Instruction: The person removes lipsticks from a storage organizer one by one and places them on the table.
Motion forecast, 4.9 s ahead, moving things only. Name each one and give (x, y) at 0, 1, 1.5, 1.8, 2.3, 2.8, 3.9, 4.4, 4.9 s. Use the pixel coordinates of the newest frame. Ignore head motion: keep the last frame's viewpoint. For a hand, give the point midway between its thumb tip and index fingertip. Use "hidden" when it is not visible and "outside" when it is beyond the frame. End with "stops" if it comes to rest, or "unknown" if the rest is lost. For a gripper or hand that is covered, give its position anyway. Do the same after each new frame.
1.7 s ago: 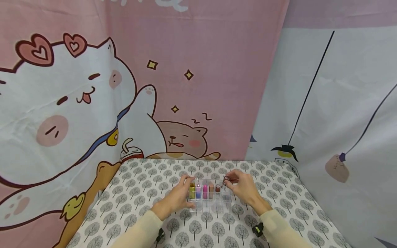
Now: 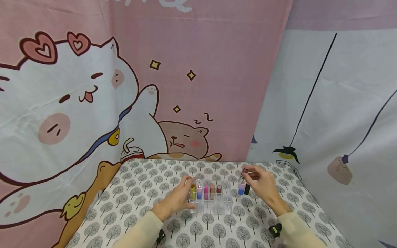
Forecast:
reddish-brown lipstick in clear tube: (243, 174) (256, 176) (255, 181) (255, 182) (254, 186) stops
right hand: (248, 172) (262, 172) (262, 177) (261, 179) (261, 183) (260, 185) (258, 181) (251, 182) (243, 183)

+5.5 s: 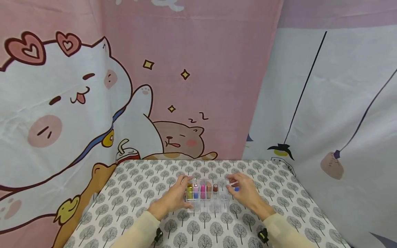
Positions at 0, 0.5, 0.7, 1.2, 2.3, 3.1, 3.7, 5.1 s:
right hand: (231, 183) (227, 184) (226, 185) (221, 186) (219, 189) (219, 189) (219, 188) (221, 182)

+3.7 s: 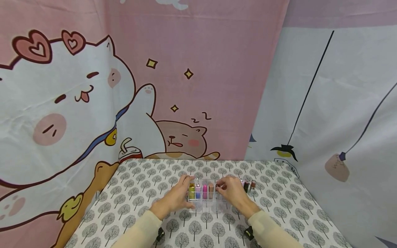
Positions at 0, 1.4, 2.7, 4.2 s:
brown lipstick in clear tube: (218, 188) (219, 184) (227, 179) (247, 172)
right hand: (221, 188) (224, 182) (232, 178) (252, 170)

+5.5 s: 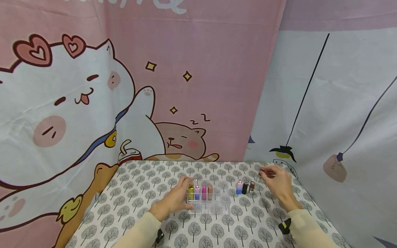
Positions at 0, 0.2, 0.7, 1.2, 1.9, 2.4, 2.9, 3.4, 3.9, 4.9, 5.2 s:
brown lipstick in clear tube: (261, 174) (261, 176) (260, 182) (259, 185) stops
right hand: (266, 172) (267, 173) (266, 180) (264, 183) (264, 183) (262, 179) (255, 176) (246, 177) (234, 180) (217, 188) (215, 189)

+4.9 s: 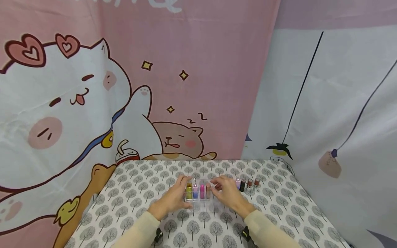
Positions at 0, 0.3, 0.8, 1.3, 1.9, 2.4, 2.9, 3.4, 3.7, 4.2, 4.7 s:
beige lipstick: (208, 190) (209, 190) (208, 190) (209, 190) (209, 189) (210, 185) (214, 182) (223, 178) (229, 177) (236, 182) (239, 188)
right hand: (215, 187) (213, 188) (212, 188) (212, 188) (212, 187) (215, 181) (219, 177) (229, 172) (235, 172) (243, 178) (244, 184)

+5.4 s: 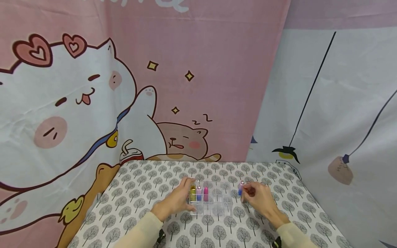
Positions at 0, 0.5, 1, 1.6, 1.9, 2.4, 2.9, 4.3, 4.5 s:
right hand: (248, 192) (249, 191) (245, 185) (230, 185) (223, 186) (214, 188) stops

